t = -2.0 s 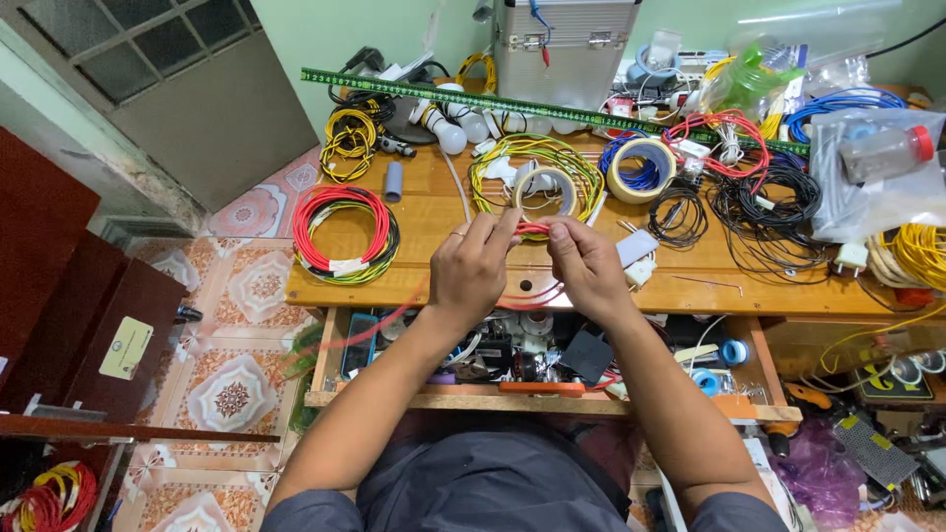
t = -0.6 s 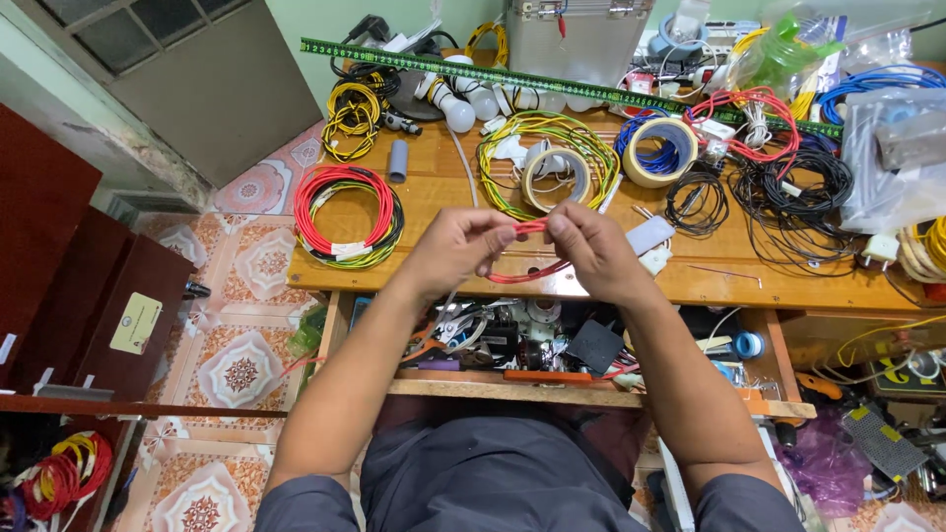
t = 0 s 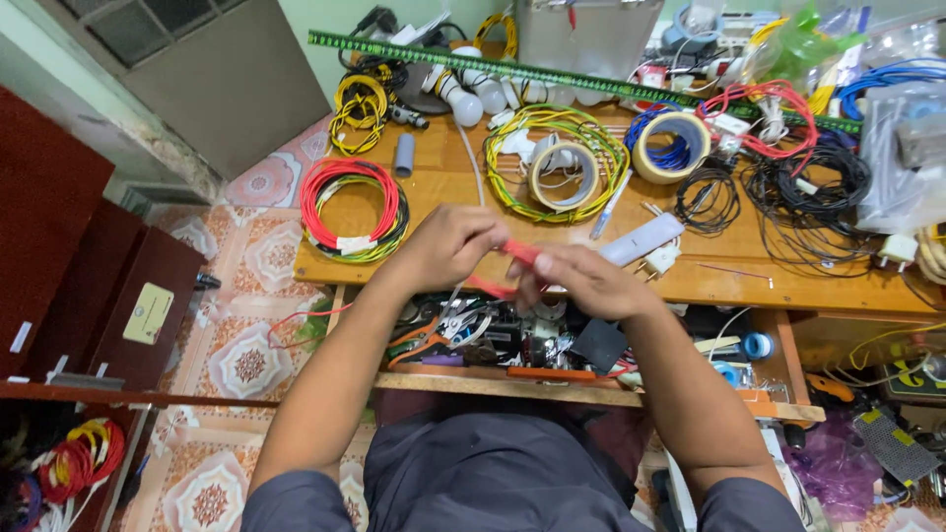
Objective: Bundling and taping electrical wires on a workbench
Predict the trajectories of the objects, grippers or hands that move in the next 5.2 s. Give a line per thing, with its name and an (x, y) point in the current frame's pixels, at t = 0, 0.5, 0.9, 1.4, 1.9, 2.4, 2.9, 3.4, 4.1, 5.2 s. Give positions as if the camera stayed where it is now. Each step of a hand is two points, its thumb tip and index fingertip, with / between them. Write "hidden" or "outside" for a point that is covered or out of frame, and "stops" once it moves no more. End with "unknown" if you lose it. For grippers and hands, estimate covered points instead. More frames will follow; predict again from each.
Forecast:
red electrical wire coil: (510, 269) (353, 347) (240, 349) (188, 386) (238, 361) (105, 290) (220, 298) (261, 354) (225, 296) (155, 320)
left hand: (505, 232)/(500, 253) (334, 340)/(336, 348) (213, 372)/(245, 384) (74, 433)/(116, 452) (131, 376)/(171, 410) outside/(43, 383) (250, 336)/(255, 333) (264, 377)/(263, 401) (81, 339)/(139, 343) (244, 374)/(216, 351)
right hand: (532, 263)/(521, 297) (379, 344)/(386, 375) (254, 433)/(262, 400) (280, 376)/(260, 359) (258, 373)/(246, 288) (282, 357)/(273, 343) (270, 414)/(242, 394) (354, 305)/(349, 275) (454, 271)/(452, 262) (389, 379)/(391, 385)

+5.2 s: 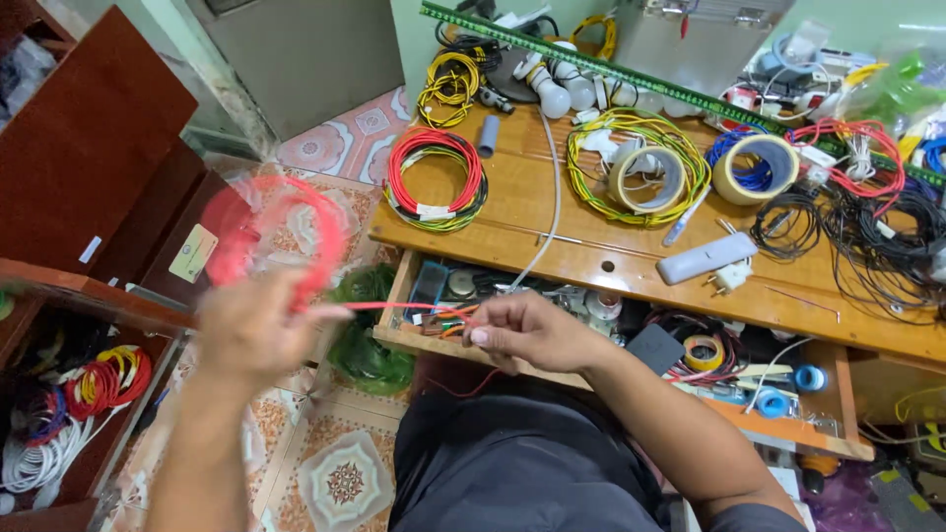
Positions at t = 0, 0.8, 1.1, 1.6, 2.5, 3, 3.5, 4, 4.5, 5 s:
red electrical wire coil: (276, 244) (398, 283) (369, 266) (420, 282) (261, 197) (463, 253) (471, 271) (458, 254) (508, 258) (492, 253)
left hand: (342, 311)/(318, 285) (341, 313)/(389, 290) (275, 263)/(295, 310) (361, 275)/(373, 325) (220, 308)/(288, 295) (439, 283)/(435, 293) (398, 296)/(427, 321) (354, 244)/(386, 269) (427, 243)/(449, 268) (429, 266)/(451, 288)
right hand: (472, 340)/(472, 346) (572, 151)/(571, 166) (543, 198)/(532, 205) (571, 162)/(561, 186) (477, 368)/(472, 358) (505, 443)/(491, 427) (532, 303)/(484, 309) (558, 270)/(545, 184) (550, 251)/(553, 201) (522, 237)/(511, 202)

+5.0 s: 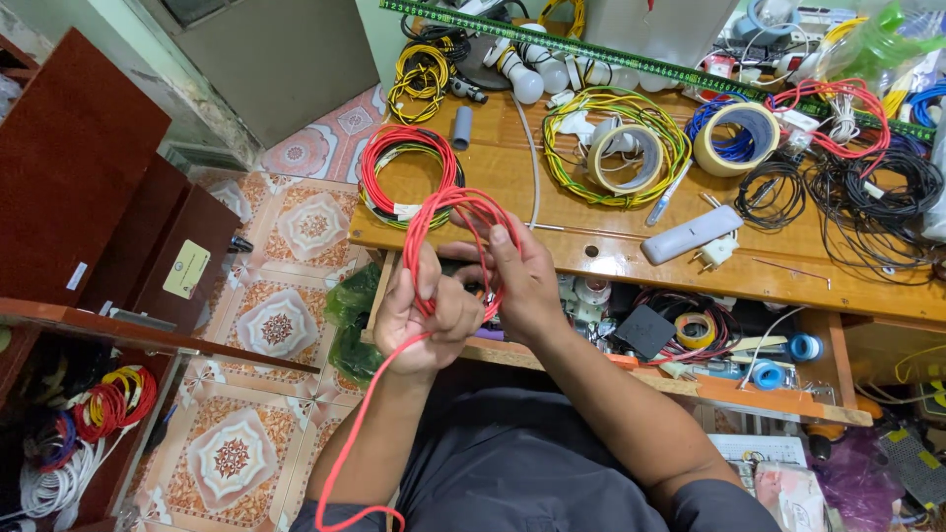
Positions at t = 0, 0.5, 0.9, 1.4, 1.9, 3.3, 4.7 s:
red electrical wire coil: (461, 251) (469, 240) (463, 243) (468, 239) (466, 252) (374, 206) (509, 291)
left hand: (397, 270)/(421, 291) (425, 268)/(456, 290) (349, 323)/(462, 236) (368, 242)/(425, 276) (411, 252)/(448, 290) (283, 249)/(313, 267) (429, 279)/(441, 311)
right hand: (492, 232)/(480, 197) (501, 220)/(474, 211) (511, 214)/(488, 227) (508, 213)/(486, 210) (461, 316)/(441, 321) (606, 276)/(606, 269) (558, 319)/(531, 214)

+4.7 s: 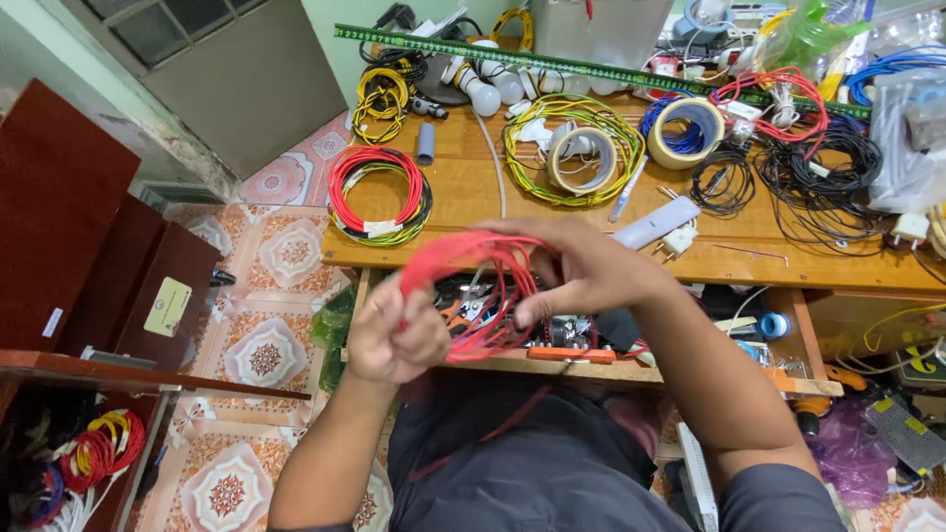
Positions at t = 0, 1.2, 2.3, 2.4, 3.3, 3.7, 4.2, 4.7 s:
red electrical wire coil: (470, 296) (469, 246) (380, 228) (395, 221) (529, 295) (501, 265) (506, 260) (516, 244)
left hand: (393, 292)/(408, 321) (396, 244)/(411, 269) (306, 260)/(343, 275) (352, 261)/(390, 277) (482, 276)/(476, 314) (442, 259)/(451, 300) (447, 266)/(467, 300) (429, 264)/(510, 261)
right hand: (517, 319)/(483, 220) (509, 232)/(494, 183) (579, 323)/(564, 310) (565, 360)/(545, 343) (553, 247)/(549, 243) (554, 236)/(526, 213) (561, 220)/(537, 216) (557, 185)/(535, 185)

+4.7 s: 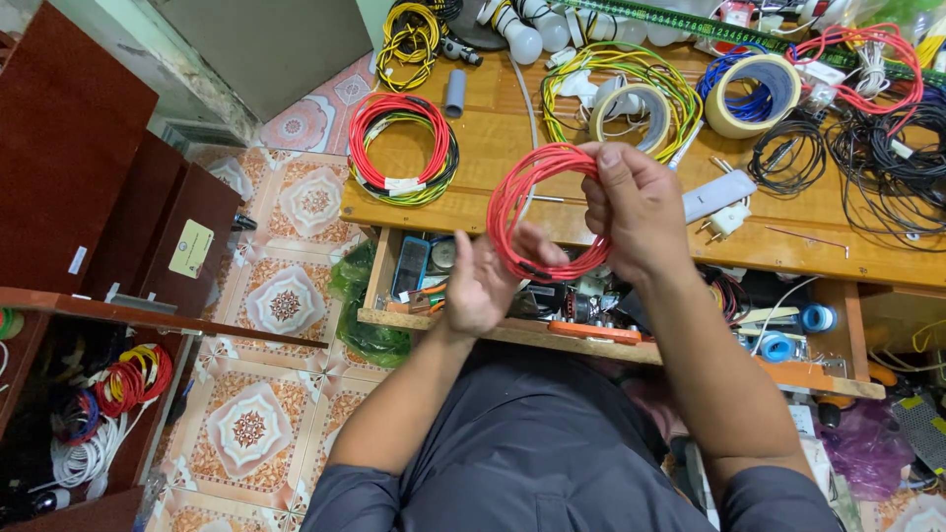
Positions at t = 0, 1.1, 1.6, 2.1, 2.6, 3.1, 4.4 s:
red electrical wire coil: (550, 213) (579, 217) (599, 231) (523, 65) (518, 112) (585, 218) (576, 174)
masking tape roll: (630, 120) (630, 120) (630, 120) (630, 120) (634, 121) (677, 92) (618, 121)
left hand: (453, 230)/(541, 232) (521, 194)/(544, 228) (574, 182)/(583, 230) (453, 53)/(479, 112) (438, 85)/(486, 89) (564, 188)/(598, 137) (607, 172)/(602, 160)
right hand: (604, 148)/(578, 148) (617, 183)/(596, 152) (594, 197)/(580, 173) (730, 32)/outside (651, 162)/(633, 140) (689, 126)/(731, 69) (670, 134)/(673, 140)

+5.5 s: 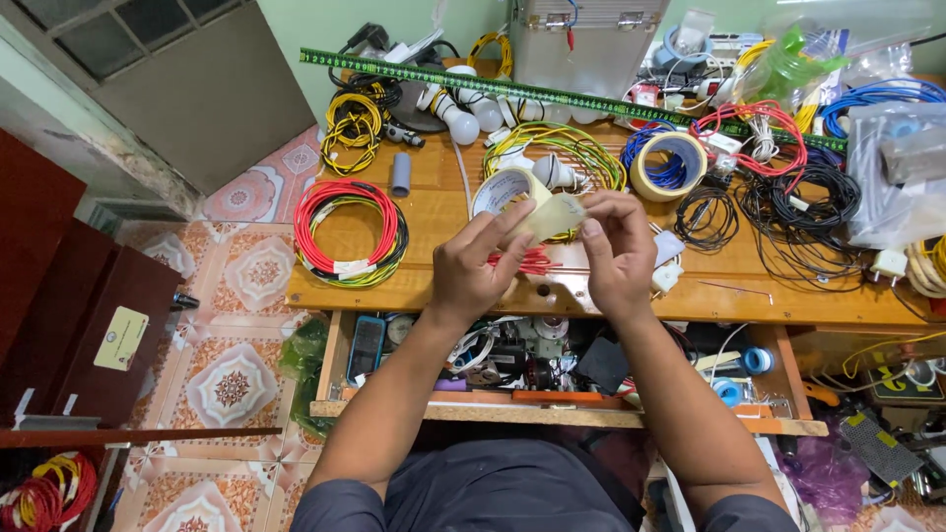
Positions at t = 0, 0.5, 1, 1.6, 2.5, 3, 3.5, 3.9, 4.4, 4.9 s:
red electrical wire coil: (517, 260) (529, 269) (526, 264) (533, 265) (537, 268) (527, 277) (523, 283) (506, 279) (513, 278) (521, 291)
masking tape roll: (510, 201) (523, 208) (519, 204) (514, 207) (520, 211) (520, 221) (524, 231) (520, 226) (527, 225) (543, 245)
strip of masking tape: (556, 216) (578, 228) (565, 234) (570, 235) hidden hidden hidden (540, 259) (634, 169) (614, 180)
left hand: (528, 235)/(533, 204) (542, 246)/(552, 219) (535, 240)/(542, 208) (532, 242)/(545, 227) (538, 240)/(540, 227) (531, 245)/(539, 236) (525, 252)/(534, 234) (504, 237)/(510, 219) (508, 238)/(511, 220) (519, 252)/(528, 230)
right hand: (587, 219)/(594, 214) (552, 237)/(601, 188) (564, 230)/(572, 218) (559, 240)/(572, 208) (551, 237)/(550, 233) (543, 244)/(542, 245) (546, 247)/(543, 254) (543, 271)/(542, 284) (559, 262)/(670, 160) (560, 259)/(650, 173)

